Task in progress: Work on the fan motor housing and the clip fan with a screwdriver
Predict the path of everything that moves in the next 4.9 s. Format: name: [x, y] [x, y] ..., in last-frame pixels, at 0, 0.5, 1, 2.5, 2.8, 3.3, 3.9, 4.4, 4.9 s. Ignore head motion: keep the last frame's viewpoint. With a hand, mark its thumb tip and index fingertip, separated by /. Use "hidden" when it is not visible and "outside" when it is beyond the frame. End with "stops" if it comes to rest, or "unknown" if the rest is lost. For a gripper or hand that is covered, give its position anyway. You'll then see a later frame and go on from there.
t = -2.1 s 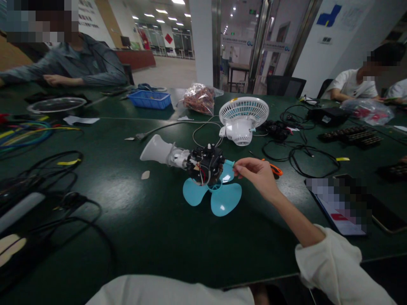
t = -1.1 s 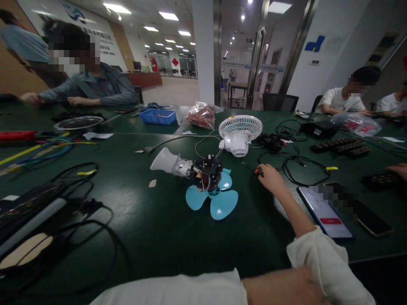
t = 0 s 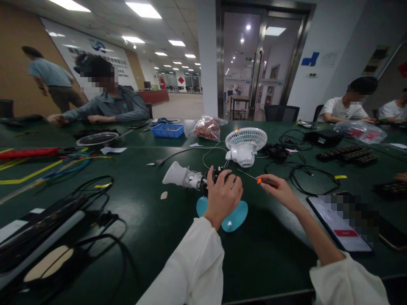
orange and black screwdriver: [261, 181] [271, 186] [268, 188] stops
right hand: [262, 185]/[257, 179] [270, 193]/[268, 186] [268, 195]/[265, 189] [268, 193]/[263, 189] [267, 193]/[263, 190] [268, 193]/[263, 190] [267, 193]/[263, 191] [267, 195]/[269, 188] [269, 191]/[266, 192]

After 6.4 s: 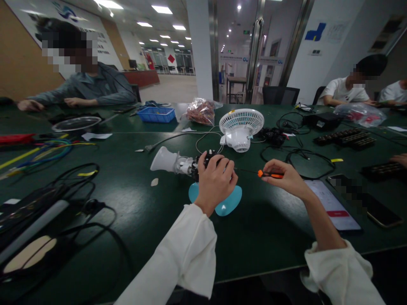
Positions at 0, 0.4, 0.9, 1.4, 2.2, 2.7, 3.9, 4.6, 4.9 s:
right hand: [262, 181]/[264, 173] [263, 174]/[262, 177] [261, 179]/[262, 177] [260, 181]/[259, 175] [259, 180]/[258, 178] [259, 179]/[259, 183] [257, 180]/[259, 180] stops

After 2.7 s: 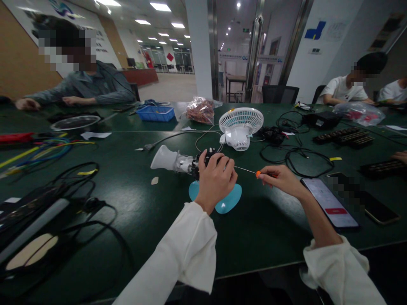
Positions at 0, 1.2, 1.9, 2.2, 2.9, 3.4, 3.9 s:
fan motor assembly with blue blades and white base: [196, 168] [196, 167] [196, 167] [197, 167] [207, 171] stops
left hand: [233, 168]/[234, 165] [232, 169]/[234, 164] [233, 169]/[235, 165] [233, 169]/[235, 164] [195, 182]/[199, 172] [207, 213]/[213, 202] [215, 208]/[217, 205]

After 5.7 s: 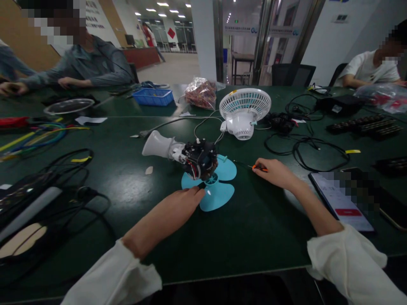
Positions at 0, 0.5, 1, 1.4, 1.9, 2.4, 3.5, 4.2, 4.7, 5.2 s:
orange and black screwdriver: [256, 168] [258, 167] [256, 165] [256, 165] [258, 163] [257, 157] [265, 160] [262, 175] stops
fan motor assembly with blue blades and white base: [198, 161] [197, 156] [196, 153] [195, 152] [193, 153] [192, 153] [197, 160] stops
small metal screw: hidden hidden hidden hidden hidden hidden [249, 184] [249, 184] [245, 182] [226, 144]
left hand: [192, 203]/[205, 198] [242, 178]/[246, 176] [226, 166]/[234, 166] [225, 167]/[234, 166] [223, 165]/[230, 163] [219, 164]/[229, 151] [238, 185]/[247, 184] [242, 196]/[233, 202] [241, 202]/[233, 205] [240, 203]/[234, 206]
right hand: [254, 171]/[256, 171] [254, 172]/[257, 171] [254, 172]/[257, 171] [254, 173]/[256, 171] [259, 171]/[257, 170] [260, 173]/[256, 172] [265, 167]/[266, 167] [253, 189]/[248, 186] [249, 185]/[246, 187] [229, 145]/[229, 147]

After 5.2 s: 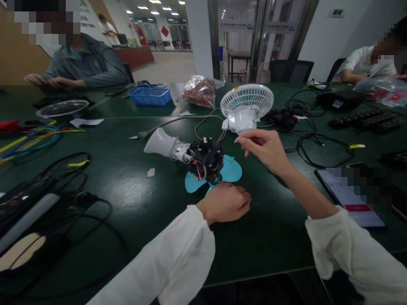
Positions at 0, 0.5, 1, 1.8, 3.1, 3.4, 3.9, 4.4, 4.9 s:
fan motor assembly with blue blades and white base: [202, 160] [202, 160] [202, 160] [202, 160] [202, 160] [202, 160] [195, 153] stops
small metal screw: [236, 141] [239, 153] [236, 160] [232, 159] [233, 159] [233, 159] hidden hidden hidden
left hand: [249, 202]/[242, 205] [249, 202]/[242, 205] [249, 202]/[241, 205] [249, 203]/[242, 205] [248, 202]/[240, 205] [249, 202]/[241, 204] [229, 172]/[236, 160] [231, 161]/[230, 157] [228, 160]/[230, 156]
right hand: [237, 142]/[236, 144] [242, 154]/[240, 153] [240, 160]/[241, 159] [233, 164]/[235, 161] [236, 163]/[235, 165] [234, 165]/[234, 164] [235, 164]/[234, 163] [237, 170]/[233, 163] [276, 175]/[275, 167]

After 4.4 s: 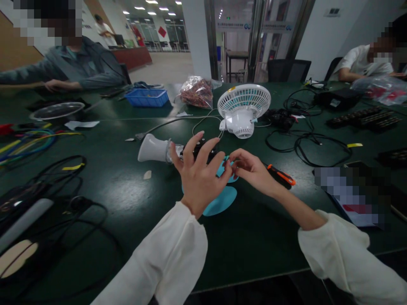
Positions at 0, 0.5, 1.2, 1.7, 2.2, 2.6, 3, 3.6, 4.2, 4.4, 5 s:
orange and black screwdriver: [275, 171] [273, 169] [273, 163] [269, 164] [269, 164] [270, 164] [270, 166] [271, 164] stops
right hand: [234, 172]/[229, 165] [274, 176]/[273, 168] [278, 165]/[279, 172] [272, 168]/[269, 170] [275, 166]/[267, 170] [274, 172]/[269, 166] [277, 163]/[265, 169] [274, 169]/[272, 165] [274, 169]/[275, 155] [275, 165]/[273, 156] [277, 165]/[279, 151]

